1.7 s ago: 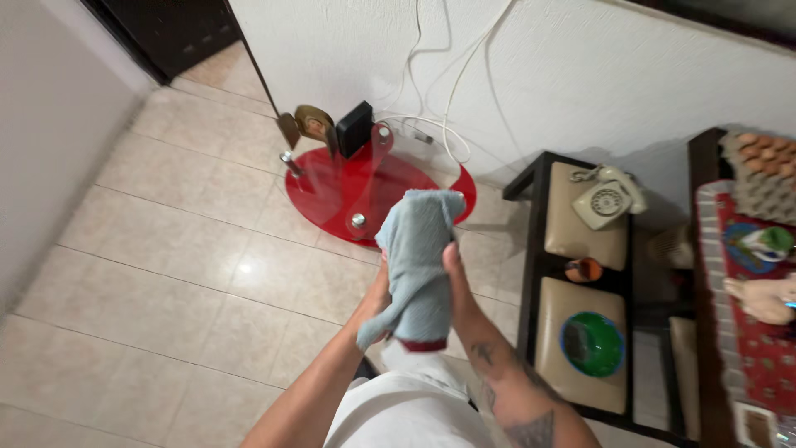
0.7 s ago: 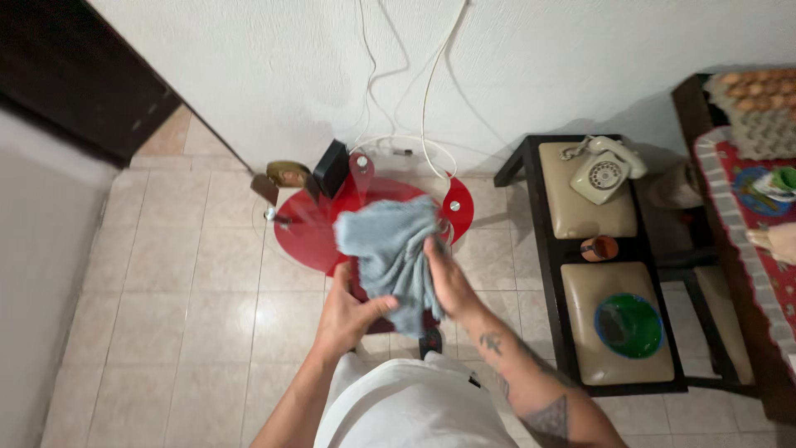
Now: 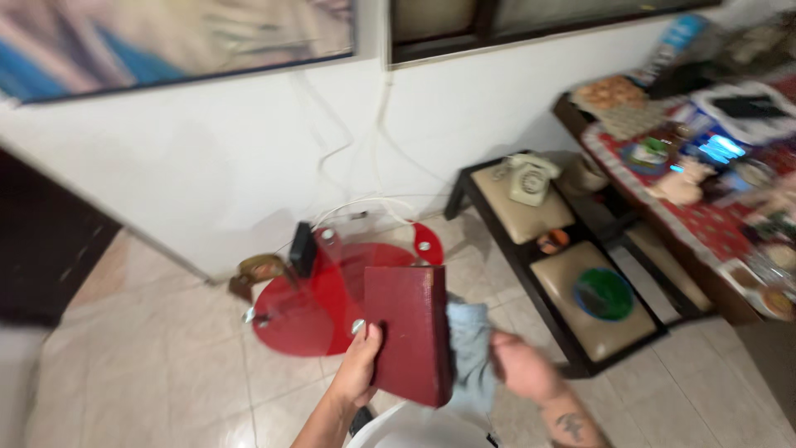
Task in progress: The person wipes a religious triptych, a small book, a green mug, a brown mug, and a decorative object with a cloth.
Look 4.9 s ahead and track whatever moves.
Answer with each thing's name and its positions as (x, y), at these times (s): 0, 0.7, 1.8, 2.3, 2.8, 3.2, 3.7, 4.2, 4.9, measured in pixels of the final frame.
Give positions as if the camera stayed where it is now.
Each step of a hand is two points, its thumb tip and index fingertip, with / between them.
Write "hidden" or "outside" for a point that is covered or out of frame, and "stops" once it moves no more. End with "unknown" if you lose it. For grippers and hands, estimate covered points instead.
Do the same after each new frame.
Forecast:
light blue cloth: (470, 355) (487, 289) (494, 340) (476, 357) (447, 366) (438, 376) (428, 389) (440, 373) (471, 338)
small red hardcover book: (407, 332) (448, 290) (425, 305) (424, 310) (406, 309) (428, 313) (398, 322) (384, 325) (403, 282)
left hand: (372, 325)/(394, 314) (468, 369)/(465, 304) (395, 335)/(420, 298) (393, 298)/(405, 284) (373, 298)/(424, 296) (373, 318)/(407, 323) (383, 305)/(417, 290) (382, 318)/(402, 310) (372, 300)/(387, 295)
right hand: (498, 311)/(479, 296) (460, 329)/(470, 286) (482, 320)/(493, 337) (462, 302)/(443, 286) (420, 315)/(433, 272) (480, 305)/(472, 283) (431, 320)/(434, 288) (406, 313)/(415, 279) (521, 277)/(463, 287)

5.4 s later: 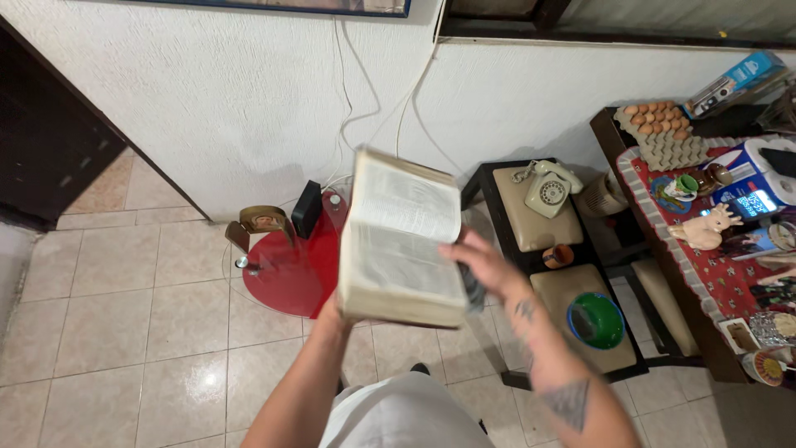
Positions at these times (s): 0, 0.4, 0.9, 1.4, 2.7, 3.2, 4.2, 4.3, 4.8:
light blue cloth: (473, 289) (470, 236) (483, 239) (412, 315) (408, 312) (464, 312) (426, 337) (417, 340) (385, 345)
small red hardcover book: (403, 239) (413, 294) (362, 280) (374, 258) (351, 255) (394, 254) (376, 284) (370, 292) (321, 321)
left hand: (375, 258)/(397, 244) (392, 303)/(403, 295) (316, 262)/(354, 247) (367, 249)/(391, 238) (355, 248)/(387, 245) (356, 244)/(382, 242) (285, 269)/(331, 272) (334, 295)/(318, 280) (286, 335)/(270, 319)
right hand: (443, 246)/(436, 229) (428, 251)/(405, 238) (460, 216)/(447, 218) (388, 252)/(404, 255) (342, 255)/(382, 254) (453, 254)/(441, 256) (428, 286)/(424, 280) (416, 293)/(415, 288) (361, 330)/(363, 329)

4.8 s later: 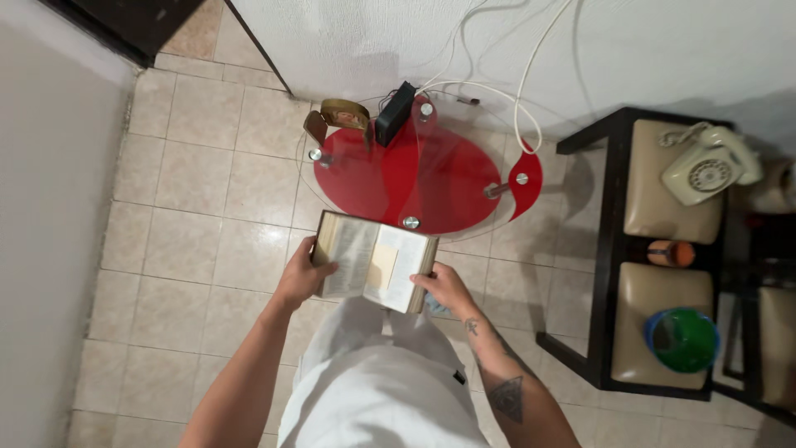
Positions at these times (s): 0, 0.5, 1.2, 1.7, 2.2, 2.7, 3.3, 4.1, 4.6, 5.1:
light blue cloth: (434, 302) (364, 274) (381, 218) (378, 222) (371, 224) (384, 301) (538, 381) outside outside outside
small red hardcover book: (373, 261) (333, 216) (360, 170) stops
left hand: (334, 266)/(322, 241) (303, 218)/(300, 197) (337, 174)/(335, 156) (340, 173)/(337, 158) (336, 194)/(339, 182) (366, 303)/(372, 297) (529, 366)/(549, 370) outside outside outside
right hand: (413, 280)/(414, 276) (359, 246)/(372, 247) (378, 197)/(390, 203) (380, 201)/(389, 206) (381, 207)/(379, 219) (386, 296)/(394, 290) (533, 405)/(550, 400) (718, 402)/(720, 375) outside outside

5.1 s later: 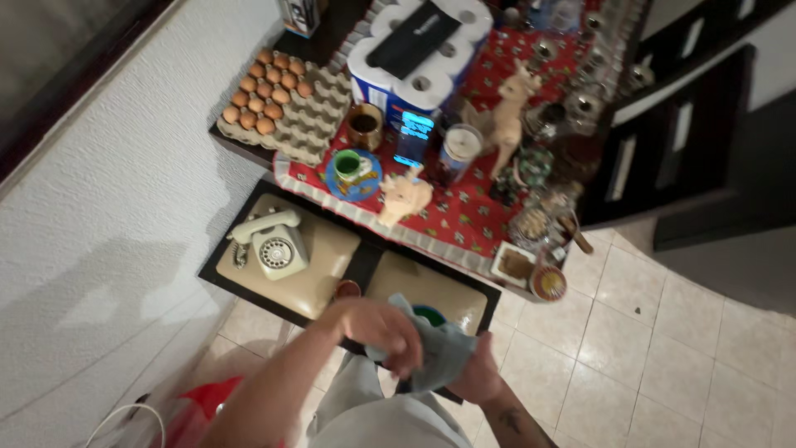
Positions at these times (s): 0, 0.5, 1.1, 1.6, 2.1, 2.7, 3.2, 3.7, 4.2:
light blue cloth: (429, 348) (436, 298) (390, 288) (457, 398) outside outside outside outside outside
green and white mug: (350, 167) (368, 166) (351, 274) (451, 447) outside outside outside outside outside
left hand: (398, 348)/(410, 363) (379, 191)/(361, 143) (375, 305)/(376, 253) outside/(451, 403) outside/(358, 447) outside outside outside outside
right hand: (495, 334)/(420, 336) (455, 321)/(450, 301) (369, 321)/(375, 267) outside/(426, 429) outside outside outside outside outside

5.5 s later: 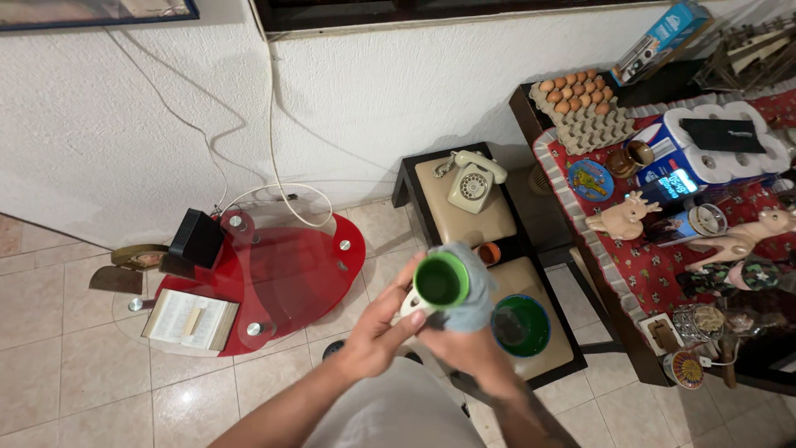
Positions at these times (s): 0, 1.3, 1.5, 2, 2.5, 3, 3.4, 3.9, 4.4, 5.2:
light blue cloth: (470, 292) (422, 332) (391, 335) (296, 302) (308, 305) (323, 300) (320, 305) (380, 326) (524, 350) (668, 440)
green and white mug: (439, 281) (396, 314) (338, 312) (237, 301) (192, 280) (211, 274) (217, 278) (211, 273) stops
left hand: (420, 307)/(426, 290) (402, 347)/(383, 338) (346, 333)/(331, 329) (271, 324)/(274, 328) (211, 292)/(219, 296) (227, 284)/(232, 289) (236, 289)/(238, 296) (241, 329)/(232, 325) (408, 315)/(404, 303) (522, 296)/(518, 283)
right hand: (420, 307)/(426, 282) (439, 326)/(411, 311) (407, 317)/(377, 315) (301, 287)/(293, 297) (327, 316)/(314, 304) (331, 289)/(337, 292) (329, 297)/(338, 297) (398, 333)/(407, 326) (539, 403)/(541, 379) outside

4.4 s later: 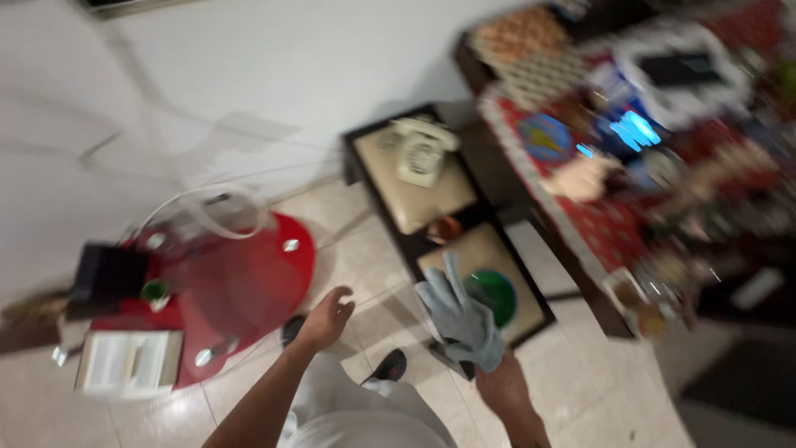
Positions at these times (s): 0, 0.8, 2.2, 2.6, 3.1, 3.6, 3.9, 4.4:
light blue cloth: (460, 317) (585, 367) (416, 269) (416, 269) (416, 269) (429, 287) (424, 291) (445, 264)
brown clay mug: (444, 230) (444, 230) (490, 281) (431, 310) (374, 383) (368, 396) (359, 400) (398, 312)
left hand: (352, 306)/(348, 294) (463, 261)/(460, 248) (504, 280)/(491, 272) (440, 341)/(439, 326) (368, 419)/(363, 401) (337, 375)/(334, 365) (348, 389)/(345, 377) (395, 336)/(389, 322)
right hand: (475, 362)/(476, 340) (594, 397)/(610, 385) (573, 277)/(582, 252) (609, 349)/(589, 332) (445, 351)/(447, 336) (426, 272)/(426, 264) (431, 263)/(432, 261) (475, 299)/(483, 282)

